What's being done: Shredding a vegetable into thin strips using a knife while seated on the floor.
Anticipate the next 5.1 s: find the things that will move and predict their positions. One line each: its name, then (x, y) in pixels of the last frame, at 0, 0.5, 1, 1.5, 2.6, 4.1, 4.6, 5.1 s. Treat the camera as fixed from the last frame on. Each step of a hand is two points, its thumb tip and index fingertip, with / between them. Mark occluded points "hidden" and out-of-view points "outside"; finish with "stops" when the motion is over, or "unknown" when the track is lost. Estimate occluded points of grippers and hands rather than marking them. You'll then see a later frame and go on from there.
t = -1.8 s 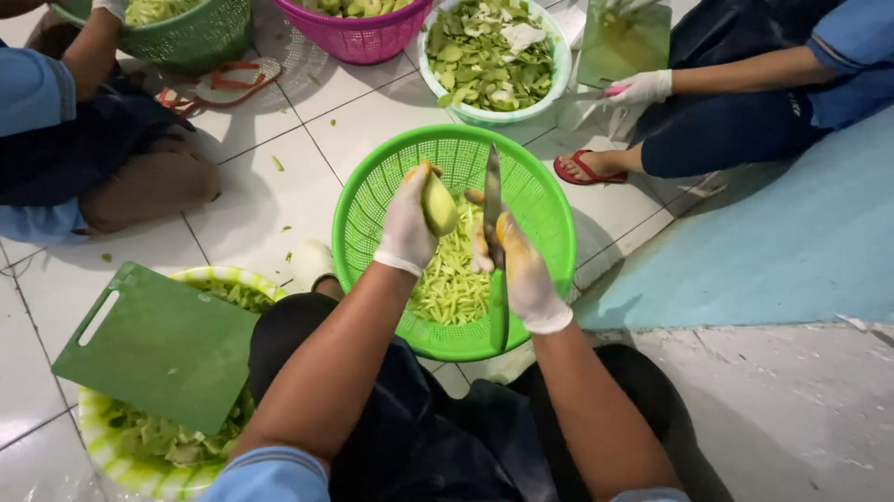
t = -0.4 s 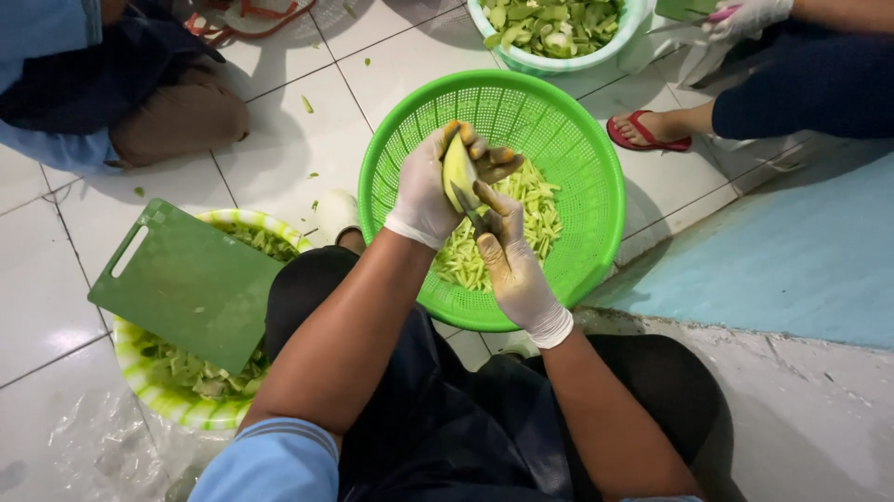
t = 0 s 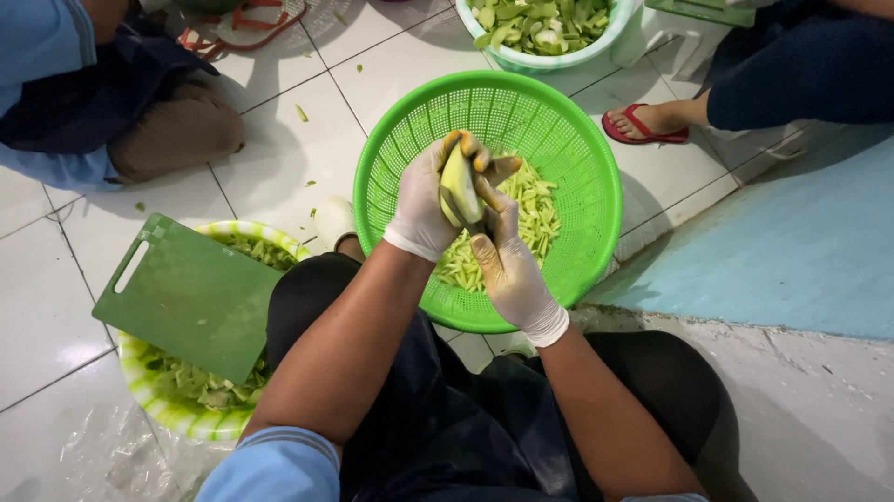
green-handled knife: (483, 237) (484, 232) (493, 233) (498, 237) (514, 238) (483, 253) (473, 248) (476, 245)
peeled pale green chayote: (460, 185) (463, 188) (463, 198) (470, 195) (492, 176) (459, 166) (452, 174) (458, 185)
left hand: (449, 127)/(462, 151) (454, 130)/(464, 153) (458, 135)/(465, 160) (458, 136)/(475, 161) (522, 166)/(518, 137) (409, 129)/(456, 133) (390, 132)/(454, 132) (397, 136)/(471, 137)
right hand: (472, 228)/(472, 175) (473, 222)/(475, 176) (474, 239)/(481, 182) (483, 220)/(482, 172) (513, 199)/(510, 171) (480, 235)/(475, 181) (474, 242)/(466, 185) (484, 241)/(474, 187)

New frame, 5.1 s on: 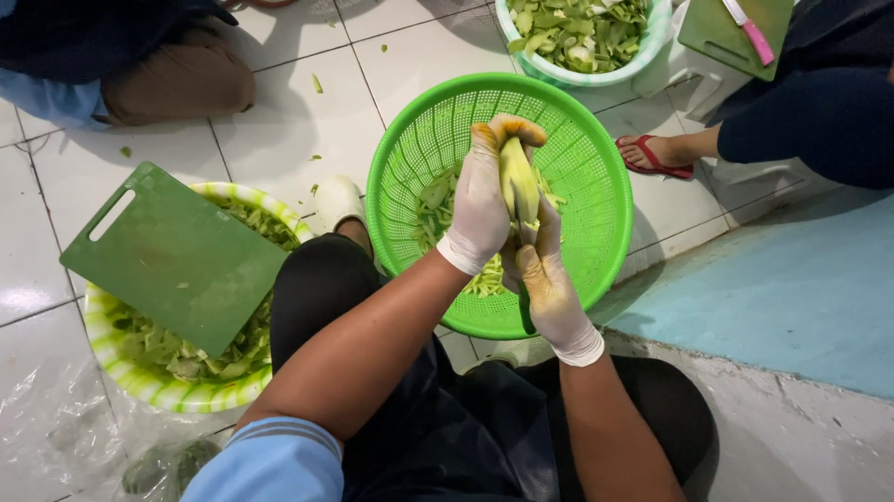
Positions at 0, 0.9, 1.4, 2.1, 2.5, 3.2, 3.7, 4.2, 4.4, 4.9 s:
green-handled knife: (521, 247) (526, 244) (531, 250) (528, 254) (531, 263) (586, 224) (542, 233) (545, 218) (556, 241) (528, 231)
peeled pale green chayote: (518, 183) (529, 187) (541, 188) (541, 195) (516, 179) (530, 183) (517, 168) (520, 196) (529, 205) (504, 158)
left hand: (468, 121)/(541, 136) (485, 134)/(543, 145) (499, 134)/(568, 139) (498, 143)/(559, 152) (474, 128)/(522, 134) (534, 143)/(546, 159) (513, 127)/(520, 138) (529, 161)/(537, 172) (553, 174)/(549, 185) (496, 119)/(502, 133)
right hand: (532, 243)/(527, 187) (536, 230)/(538, 182) (534, 227)/(556, 179) (528, 227)/(530, 187) (538, 229)/(521, 192) (606, 199)/(589, 157) (535, 217)/(552, 164) (546, 202)/(553, 174) (562, 188)/(552, 172) (529, 226)/(529, 179)

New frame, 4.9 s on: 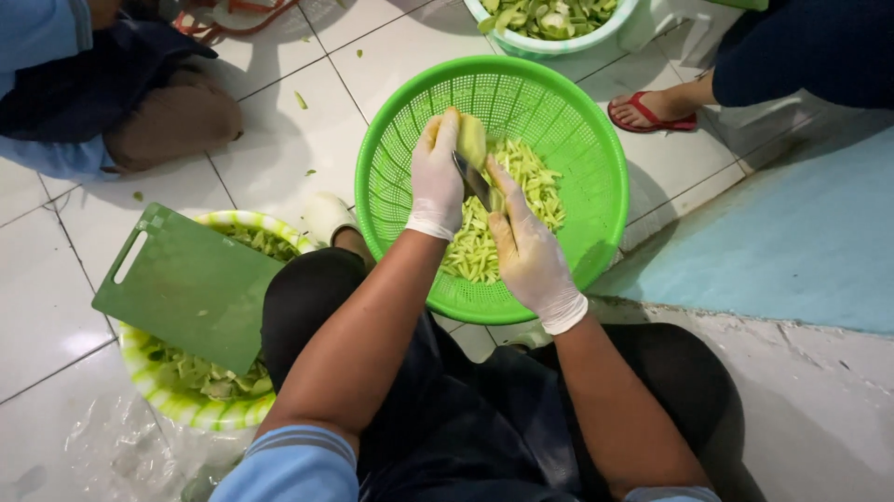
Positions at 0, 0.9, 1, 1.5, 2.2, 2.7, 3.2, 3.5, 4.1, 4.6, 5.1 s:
green-handled knife: (496, 216) (504, 217) (500, 216) (522, 202) (493, 219) (505, 212) (509, 209) (515, 223) (495, 222) (520, 225) (502, 214)
peeled pale green chayote: (468, 146) (472, 164) (469, 158) (494, 178) (466, 155) (465, 154) (483, 170) (466, 155) (464, 151) (472, 159) (481, 163)
left hand: (450, 110)/(461, 122) (449, 125)/(456, 144) (445, 121)/(453, 136) (490, 151)/(491, 165) (446, 123)/(459, 136) (455, 118)/(463, 135) (473, 140)/(478, 152) (447, 117)/(463, 136) (446, 120)/(459, 132) (456, 126)/(472, 141) (462, 131)/(470, 144)
right hand: (493, 212)/(489, 164) (498, 200)/(497, 148) (496, 207)/(489, 156) (521, 175)/(517, 132) (489, 205)/(484, 155) (497, 201)/(493, 152) (497, 185)/(502, 142) (504, 195)/(497, 151) (484, 210)/(479, 159) (517, 179)/(506, 148) (498, 188)/(491, 143)

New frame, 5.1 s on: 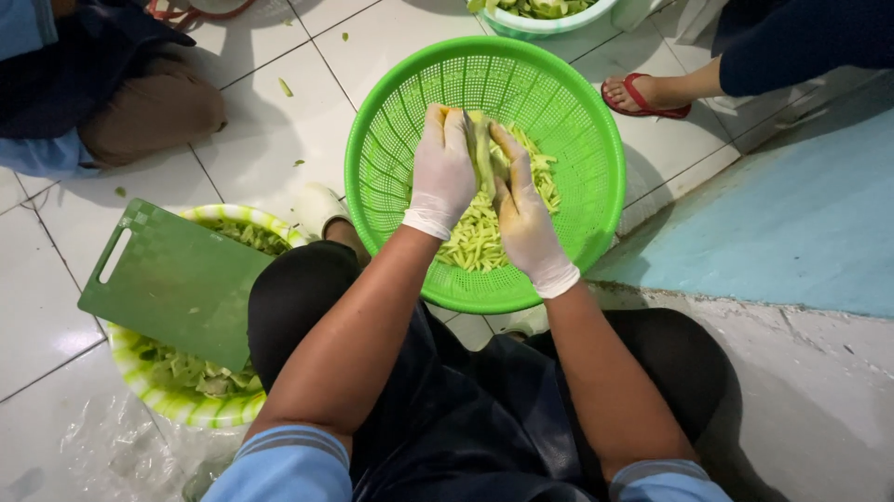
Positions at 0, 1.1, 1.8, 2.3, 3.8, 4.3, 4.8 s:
green-handled knife: (499, 199) (498, 202) (515, 210) (521, 220) (518, 206) (520, 219) (497, 200)
peeled pale green chayote: (476, 146) (473, 143) (460, 139) (448, 129) (483, 171) (463, 138) (474, 146)
left hand: (456, 113)/(465, 126) (452, 117)/(482, 114) (449, 103)/(474, 104) (427, 96)/(459, 87) (483, 131)/(493, 157) (451, 98)/(484, 103) (462, 117)/(494, 127)
right hand: (494, 172)/(487, 124) (493, 177)/(483, 126) (509, 167)/(499, 136) (505, 185)/(498, 136) (517, 156)/(512, 133) (515, 159)/(496, 120) (492, 176)/(488, 121)

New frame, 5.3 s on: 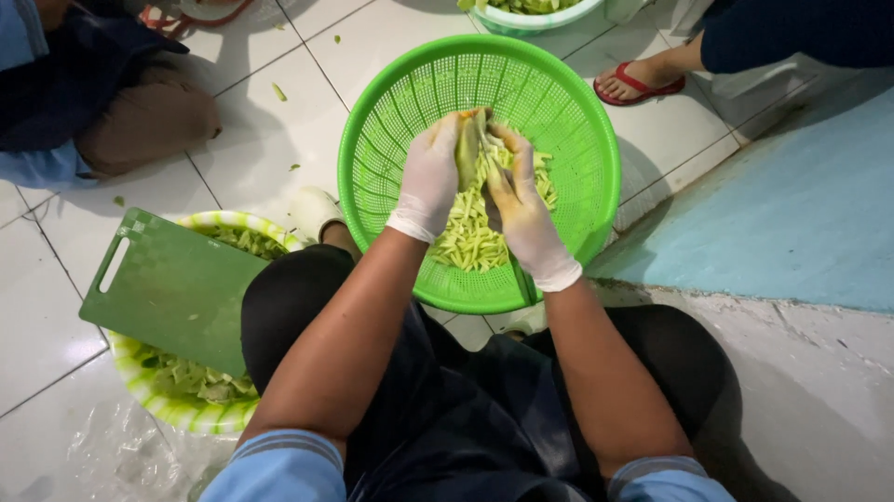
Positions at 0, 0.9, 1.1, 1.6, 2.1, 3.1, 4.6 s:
peeled pale green chayote: (467, 151) (480, 162) (465, 152) (459, 147) (472, 162) (469, 130) (483, 137)
left hand: (455, 109)/(475, 135) (472, 132)/(492, 141) (455, 120)/(482, 126) (450, 116)/(476, 122) (462, 128)/(483, 146) (472, 127)/(465, 99) (498, 145)/(492, 109)
right hand: (497, 156)/(487, 116) (496, 165)/(492, 130) (509, 161)/(497, 124) (482, 194)/(466, 145) (488, 178)/(478, 140) (505, 171)/(494, 131) (507, 165)/(498, 137)

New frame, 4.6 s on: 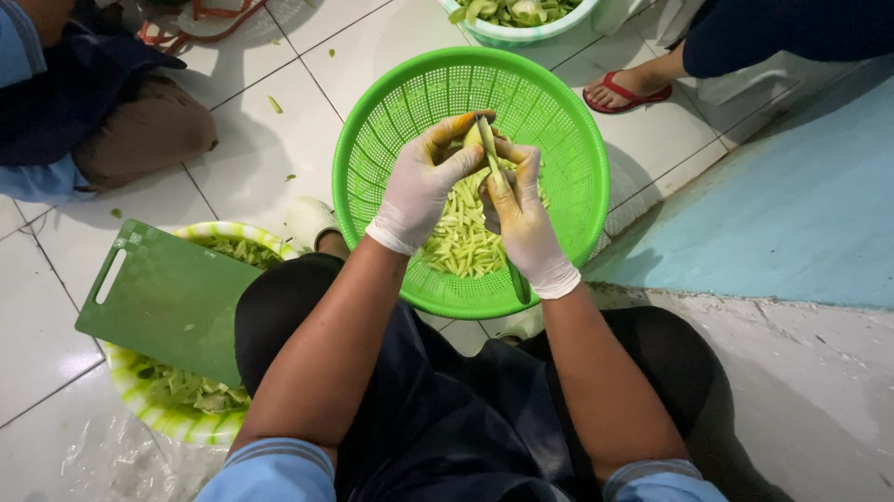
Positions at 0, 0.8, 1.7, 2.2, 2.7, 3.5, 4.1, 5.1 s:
green-handled knife: (504, 208) (513, 210) (519, 189) (519, 214) (500, 212) stops
left hand: (489, 150)/(484, 115) (481, 144)/(480, 115) (430, 125)/(438, 105) (408, 205)/(411, 203) (408, 218)/(402, 207) (465, 126)/(458, 122) (483, 138)/(475, 124) (477, 137)/(467, 127)
right hand: (499, 169)/(490, 142) (529, 165)/(488, 183) (530, 162)/(502, 154) (514, 178)/(507, 196) (471, 207)/(481, 187) (506, 174)/(485, 134) (502, 176)/(490, 139) (502, 175)/(489, 127)

